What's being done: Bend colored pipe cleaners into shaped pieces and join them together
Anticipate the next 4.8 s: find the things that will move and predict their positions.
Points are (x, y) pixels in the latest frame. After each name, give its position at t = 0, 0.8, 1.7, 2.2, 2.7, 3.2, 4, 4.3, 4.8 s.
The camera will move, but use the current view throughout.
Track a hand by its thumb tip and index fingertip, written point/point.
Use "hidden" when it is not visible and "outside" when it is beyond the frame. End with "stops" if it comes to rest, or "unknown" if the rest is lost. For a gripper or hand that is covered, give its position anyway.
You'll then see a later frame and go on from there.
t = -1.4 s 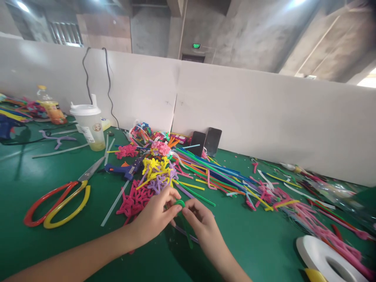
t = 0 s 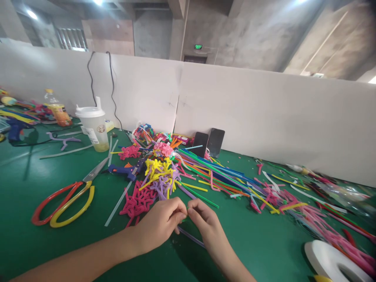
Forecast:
green pipe cleaner: (185, 218) (185, 209) (157, 173) (154, 175) stops
purple pipe cleaner: (190, 237) (190, 237) (176, 217) (182, 206) (183, 201) (184, 199) (180, 208) (179, 211) (177, 208)
left hand: (185, 214)/(186, 220) (183, 210)/(186, 205) (152, 171)/(163, 169) (174, 201)/(171, 207) (176, 198)/(176, 204) (179, 193)/(180, 197) (185, 211)/(185, 215) (182, 207)/(181, 216) (183, 209)/(182, 215)
right hand: (189, 207)/(189, 215) (186, 207)/(184, 216) (184, 217)/(182, 221) (189, 211)/(185, 210) (191, 204)/(187, 211) (186, 207)/(176, 216) (187, 214)/(188, 232) (185, 215)/(179, 229) (186, 214)/(185, 229)

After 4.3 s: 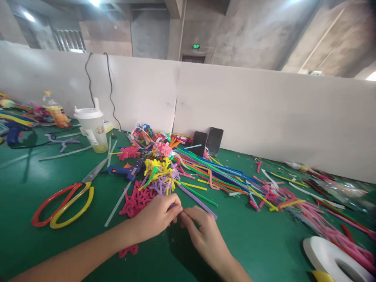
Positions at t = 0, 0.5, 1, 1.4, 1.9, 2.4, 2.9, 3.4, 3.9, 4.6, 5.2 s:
purple pipe cleaner: (178, 209) (175, 207) (184, 210) (177, 209) (183, 213) (182, 214) (180, 214) (176, 208) (183, 203) (184, 212) (179, 205)
left hand: (181, 206)/(180, 214) (182, 207)/(181, 214) (179, 206)/(181, 213) (181, 211)/(180, 219) (177, 217)/(181, 220) (177, 209)/(179, 215) (181, 208)/(181, 217) (182, 210)/(181, 218) (179, 199)/(180, 200) (182, 207)/(185, 212) (171, 190)/(177, 191)
right hand: (184, 214)/(179, 227) (185, 212)/(184, 227) (187, 207)/(181, 219) (185, 216)/(187, 226) (184, 209)/(182, 218) (183, 210)/(181, 217) (187, 216)/(185, 225) (188, 216)/(183, 220) (187, 206)/(186, 214) (189, 204)/(187, 215) (197, 199)/(192, 203)

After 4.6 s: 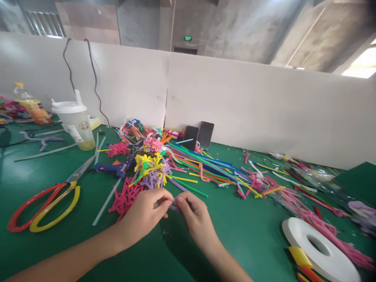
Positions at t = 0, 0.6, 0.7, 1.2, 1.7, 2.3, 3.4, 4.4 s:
purple pipe cleaner: (174, 205) (169, 198) (155, 185) hidden hidden hidden hidden hidden
purple pipe cleaner: (179, 186) (179, 186) (181, 189) (175, 190) (173, 194) (170, 196) (171, 185) (169, 200)
purple pipe cleaner: hidden hidden hidden (176, 190) (175, 195) (170, 206) hidden (189, 200)
left hand: (171, 200)/(175, 205) (161, 185)/(167, 185) (151, 172)/(159, 167) (162, 187)/(167, 184) (165, 192)/(162, 197) (165, 191)/(164, 196) (170, 191)/(170, 196) (175, 201)/(173, 204)
right hand: (179, 197)/(177, 208) (187, 191)/(182, 196) (189, 191)/(187, 188) (189, 194)/(187, 196) (186, 194)/(184, 197) (181, 200)/(177, 200) (177, 197)/(174, 211) (176, 200)/(173, 217)

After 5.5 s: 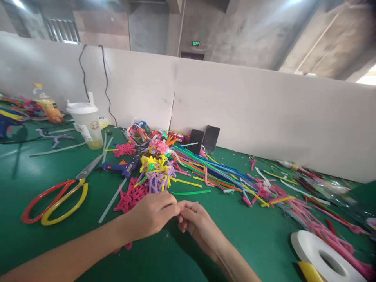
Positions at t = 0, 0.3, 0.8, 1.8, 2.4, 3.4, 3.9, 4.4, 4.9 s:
left hand: (173, 210)/(178, 214) (175, 204)/(174, 208) (177, 199)/(178, 207) (175, 199)/(174, 207) (175, 200)/(175, 207) (176, 204)/(175, 217) (177, 208)/(173, 219) (174, 206)/(173, 216) (172, 211)/(164, 221)
right hand: (180, 205)/(177, 213) (180, 204)/(179, 211) (184, 205)/(181, 208) (187, 201)/(184, 207) (182, 206)/(178, 210) (179, 207)/(177, 216) (181, 210)/(178, 213) (180, 206)/(178, 211) (176, 215)/(174, 217)

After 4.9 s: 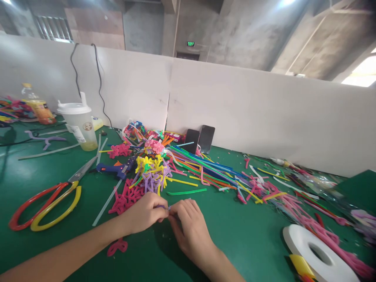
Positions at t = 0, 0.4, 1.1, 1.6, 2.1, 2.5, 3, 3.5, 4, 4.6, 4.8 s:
purple pipe cleaner: (166, 208) (171, 206) (171, 207) (171, 205) (172, 213) (175, 204) (172, 202) (174, 211) (178, 212) (180, 211) (179, 209)
left hand: (167, 211)/(159, 222) (171, 204)/(165, 220) (172, 206)/(166, 221) (172, 202)/(166, 220) (170, 212)/(161, 223) (172, 205)/(164, 219) (171, 197)/(169, 202) (173, 203)/(174, 205) (173, 204)/(175, 212) (176, 206)/(177, 210) (174, 201)/(177, 206)
right hand: (172, 215)/(170, 217) (177, 209)/(174, 213) (177, 205)/(175, 210) (178, 205)/(174, 213) (173, 212)/(173, 218) (175, 211)/(172, 212) (178, 208)/(175, 212) (177, 203)/(175, 211) (180, 200)/(180, 210) (184, 199)/(182, 208) (184, 197)/(181, 206)

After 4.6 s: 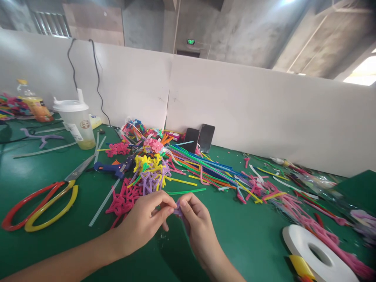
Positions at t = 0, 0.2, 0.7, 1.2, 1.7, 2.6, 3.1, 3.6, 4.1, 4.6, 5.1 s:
purple pipe cleaner: (179, 211) (177, 209) (152, 183) (149, 178) stops
purple pipe cleaner: hidden hidden (164, 214) (175, 197) (172, 198) (175, 190) (175, 195) (165, 204) (171, 207) (170, 214) (167, 206)
left hand: (174, 206)/(176, 210) (172, 202)/(175, 207) (151, 173)/(158, 171) (165, 200)/(165, 204) (168, 190)/(169, 193) (170, 195)/(169, 201) (170, 199)/(168, 206) (169, 208)/(164, 214) (169, 203)/(170, 211) (171, 209)/(173, 220) (169, 206)/(168, 216)
right hand: (183, 199)/(181, 209) (183, 198)/(180, 206) (177, 208)/(171, 208) (188, 198)/(183, 200) (173, 202)/(172, 214) (176, 200)/(167, 214) (173, 202)/(169, 208) (170, 214)/(171, 223) (176, 202)/(174, 213) (172, 213)/(170, 219) (170, 211)/(173, 219)

